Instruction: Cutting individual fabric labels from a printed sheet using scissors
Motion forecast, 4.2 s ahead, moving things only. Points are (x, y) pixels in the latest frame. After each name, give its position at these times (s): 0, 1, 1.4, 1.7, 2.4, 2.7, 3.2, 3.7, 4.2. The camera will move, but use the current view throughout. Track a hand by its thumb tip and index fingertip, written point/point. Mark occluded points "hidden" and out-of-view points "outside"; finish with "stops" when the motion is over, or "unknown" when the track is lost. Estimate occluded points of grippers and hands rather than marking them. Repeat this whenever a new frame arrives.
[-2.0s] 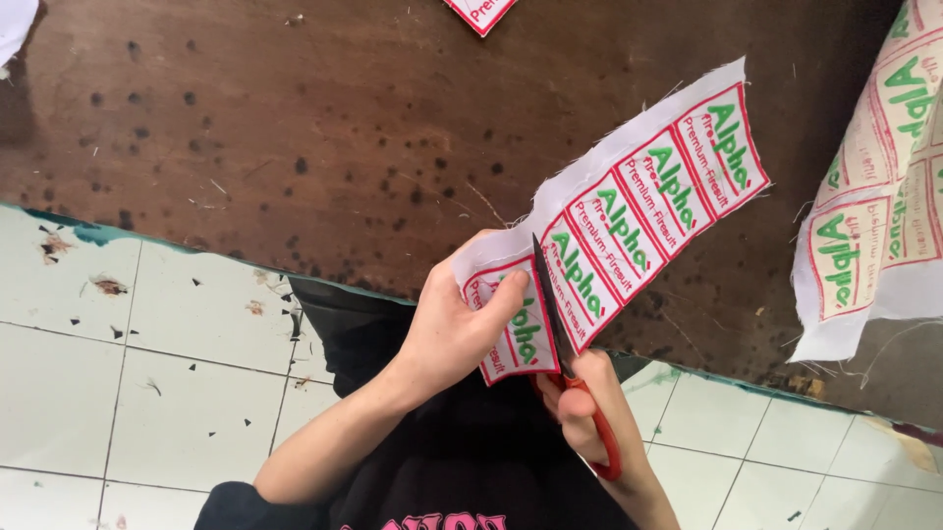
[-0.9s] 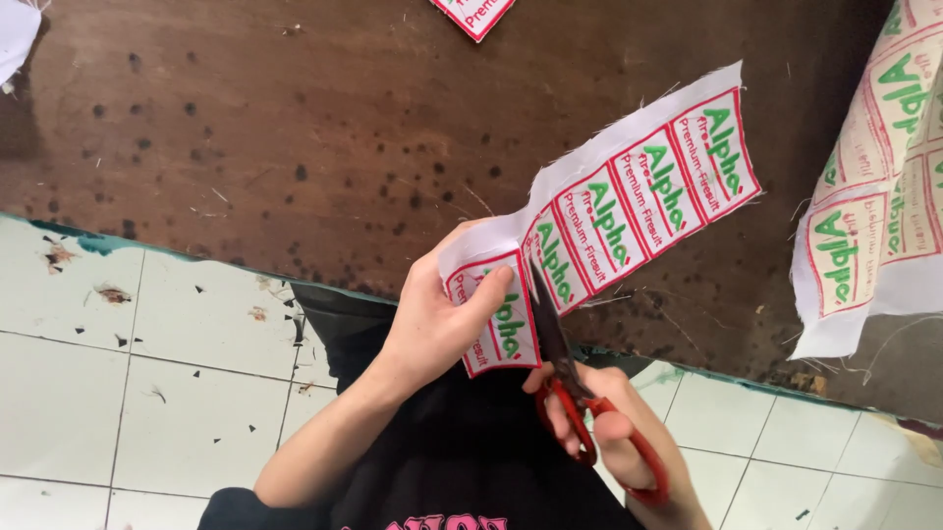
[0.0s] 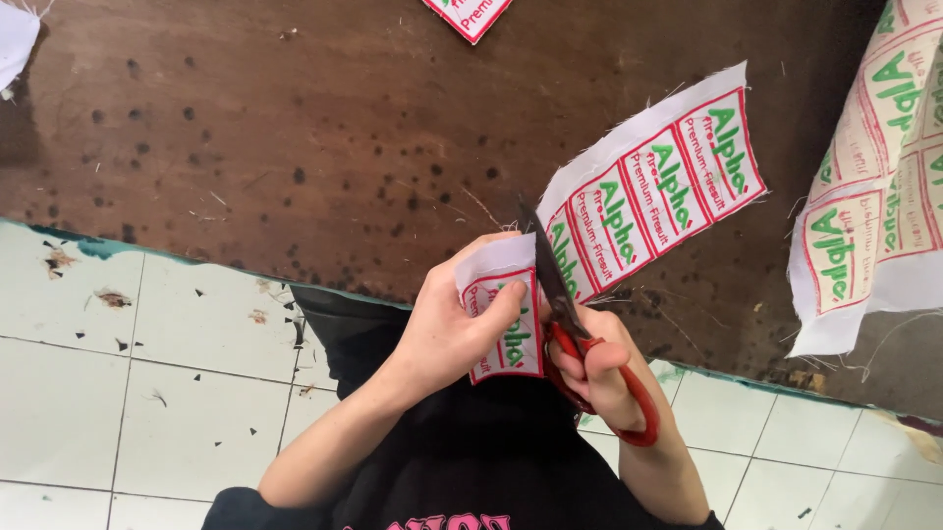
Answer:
red-handled scissors: (572, 324) (635, 326) (666, 322) (646, 320) (584, 398) (584, 388) (585, 382) (592, 372) (596, 380)
red-bordered Alpha fabric label: (501, 321) (500, 344) (549, 348) (531, 355) (483, 316) (488, 324) (488, 321) (509, 319) (538, 322)
left hand: (519, 281)/(532, 250) (538, 301)/(509, 341) (529, 282)/(581, 313) (600, 408)/(599, 340) (560, 301)/(576, 307) (567, 304)/(547, 332) (570, 306)/(559, 340) (590, 327)/(557, 345) (531, 289)/(544, 243)
right hand: (615, 355)/(536, 349) (591, 341)/(577, 327) (610, 328)/(620, 326) (589, 330)/(598, 370) (615, 455)/(527, 374) (600, 440)/(532, 379) (608, 427)/(546, 390) (606, 411)/(553, 383) (608, 416)/(560, 386)

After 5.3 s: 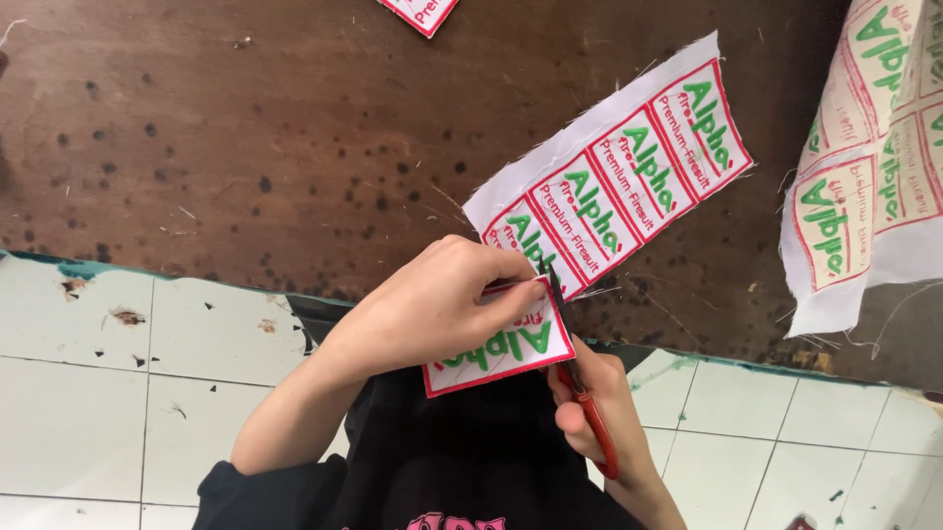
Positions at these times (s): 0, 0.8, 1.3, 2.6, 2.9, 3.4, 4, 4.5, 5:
red-handled scissors: (578, 375) (579, 382) (575, 376) (593, 393) (592, 395) (589, 395) (623, 374) (599, 356) (606, 360)
red-bordered Alpha fabric label: (495, 339) (495, 340) (494, 348) (485, 344) (482, 346) (479, 348) (498, 368) (496, 376) (527, 357)
left hand: (537, 289)/(487, 313) (532, 293)/(492, 312) (537, 301)/(488, 315) (539, 320)/(476, 322) (534, 320)/(470, 320) (527, 319)/(470, 319) (548, 367)/(506, 358) (536, 369)/(531, 341) (537, 345)/(523, 332)
right hand: (571, 418)/(530, 360) (586, 424)/(542, 385) (572, 418)/(542, 376) (604, 443)/(555, 390) (601, 448)/(558, 395) (603, 449)/(560, 401) (564, 376)/(571, 349) (560, 346)/(564, 347) (571, 365)/(567, 371)

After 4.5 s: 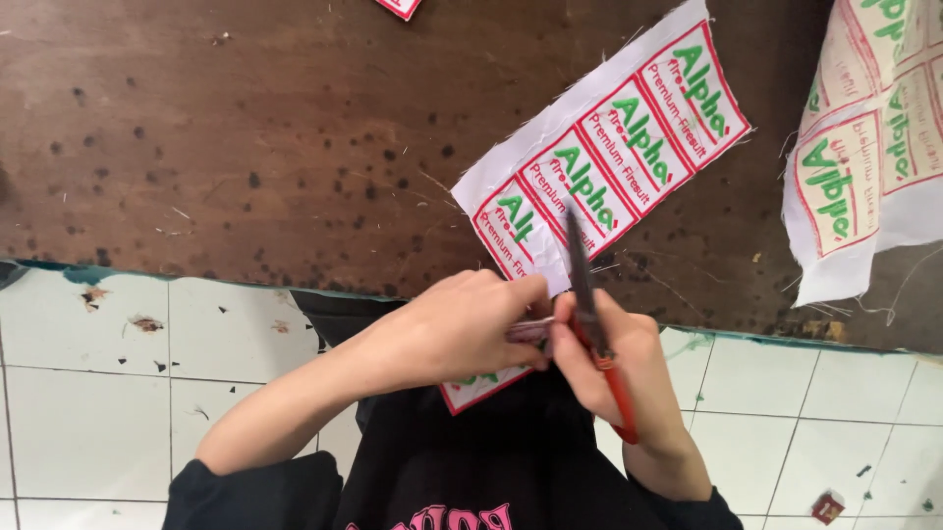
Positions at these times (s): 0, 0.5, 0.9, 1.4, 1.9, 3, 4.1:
red-handled scissors: (597, 336) (604, 339) (623, 323) (599, 367) (594, 366) (588, 361) (589, 356)
red-bordered Alpha fabric label: (494, 361) (523, 340) (551, 288) (524, 244) (517, 244) (509, 247) (521, 269)
left hand: (533, 351)/(527, 325) (531, 327)/(516, 315) (594, 345)/(614, 307) (559, 282)/(539, 304) (555, 281)/(520, 304) (547, 283)/(538, 300) (549, 270)/(537, 291)
right hand: (556, 328)/(561, 329) (568, 346)/(565, 352) (584, 314)/(570, 301) (615, 411)/(551, 346) (596, 415)/(560, 361) (591, 405)/(558, 360) (584, 390)/(546, 342)

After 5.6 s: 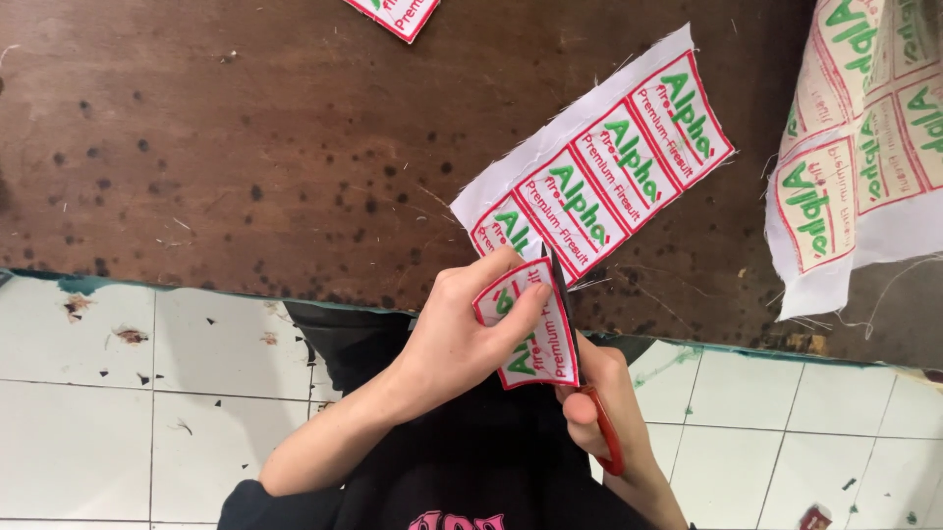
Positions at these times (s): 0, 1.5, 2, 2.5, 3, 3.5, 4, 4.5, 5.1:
red-handled scissors: (579, 368) (631, 355) (613, 368) (604, 386) (565, 410) (576, 410) (579, 388) (569, 376) (567, 372)
white fabric strip of Alpha labels: (598, 168) (598, 168) (598, 168) (608, 169) (626, 172) (586, 196) stops
red-bordered Alpha fabric label: (528, 324) (549, 324) (493, 209) (401, 19) stops
red-bordered Alpha fabric label: (520, 247) (520, 247) (520, 247) (531, 252) (513, 220) (501, 230) (504, 237) (505, 246) (504, 245)
left hand: (541, 284)/(501, 307) (546, 330)/(545, 307) unknown
right hand: (582, 408)/(524, 351) (588, 345)/(571, 338) (586, 359)/(562, 362) (604, 396)/(555, 384) (562, 448)/(537, 405) (611, 455)/(540, 419) (617, 422)/(536, 390) (592, 404)/(525, 376) (589, 402)/(525, 374)

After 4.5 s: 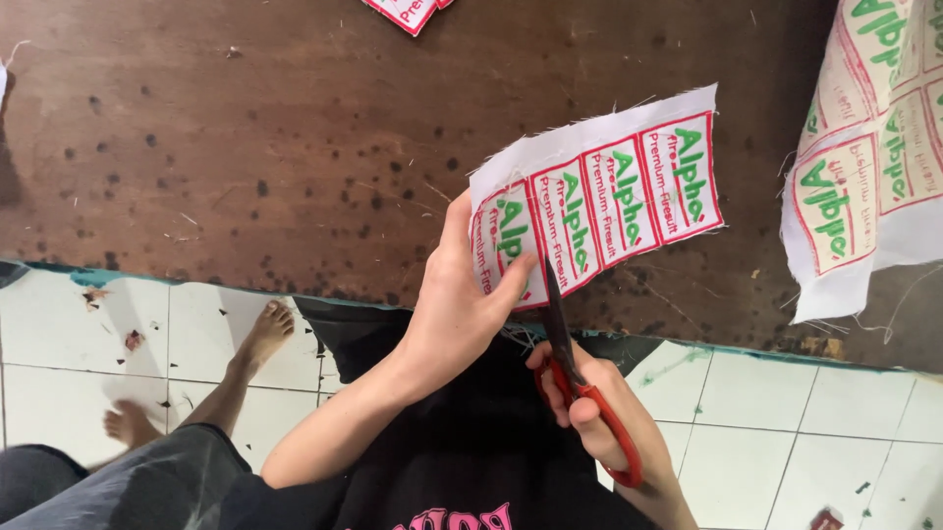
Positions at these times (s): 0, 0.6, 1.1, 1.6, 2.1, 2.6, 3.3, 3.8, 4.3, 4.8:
red-handled scissors: (573, 377) (572, 373) (571, 366) (574, 365) (577, 369) (576, 364) (575, 351) stops
white fabric strip of Alpha labels: (597, 202) (595, 196) (587, 192) (600, 202) (603, 217) (608, 219) (606, 215) (609, 218) (614, 216) (607, 210)
red-bordered Alpha fabric label: (510, 244) (508, 243) (505, 246) (517, 260) (520, 278) (521, 278) (519, 285) (525, 294) stops
left hand: (528, 256)/(499, 188) (528, 254)/(496, 188) (528, 253)/(497, 198) (540, 269)/(509, 215) (543, 266)/(533, 259) (542, 256)/(543, 243) (534, 245)/(542, 229) (537, 253)/(547, 236) (532, 248)/(543, 242) (530, 248)/(535, 247)
right hand: (596, 407)/(529, 375) (592, 405)/(530, 373) (594, 397)/(538, 380) (592, 394)/(540, 376) (596, 404)/(536, 368) (594, 399)/(539, 374) (591, 387)/(543, 369) (589, 382)/(522, 339) (582, 390)/(518, 335) (577, 380)/(520, 348)

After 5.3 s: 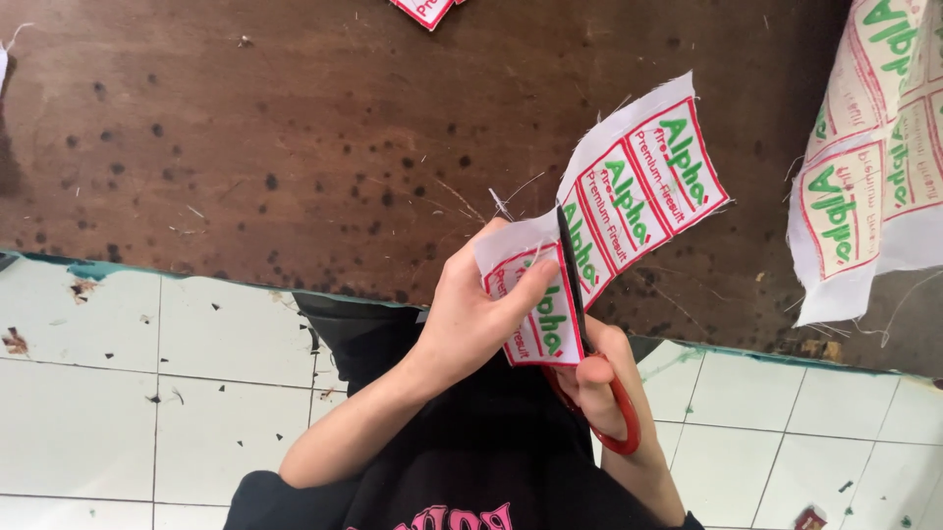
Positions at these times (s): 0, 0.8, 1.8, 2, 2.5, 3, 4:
red-handled scissors: (586, 342) (598, 376) (594, 374) (593, 372) stops
white fabric strip of Alpha labels: (631, 194) (633, 224) stops
red-bordered Alpha fabric label: (533, 303) (479, 328) (484, 319) (484, 316) (491, 319) (494, 324) (495, 336)
left hand: (550, 262)/(551, 247) (523, 318)/(471, 300) (516, 293)/(485, 304) (514, 294)/(479, 302) (515, 300)/(502, 303) (522, 277)/(485, 309) (531, 294)/(490, 318)
right hand: (600, 369)/(529, 344) (625, 414)/(558, 382) (624, 417)/(559, 381) (621, 412)/(566, 387) (615, 407)/(560, 379) (609, 405)/(559, 376) (604, 403)/(559, 374)

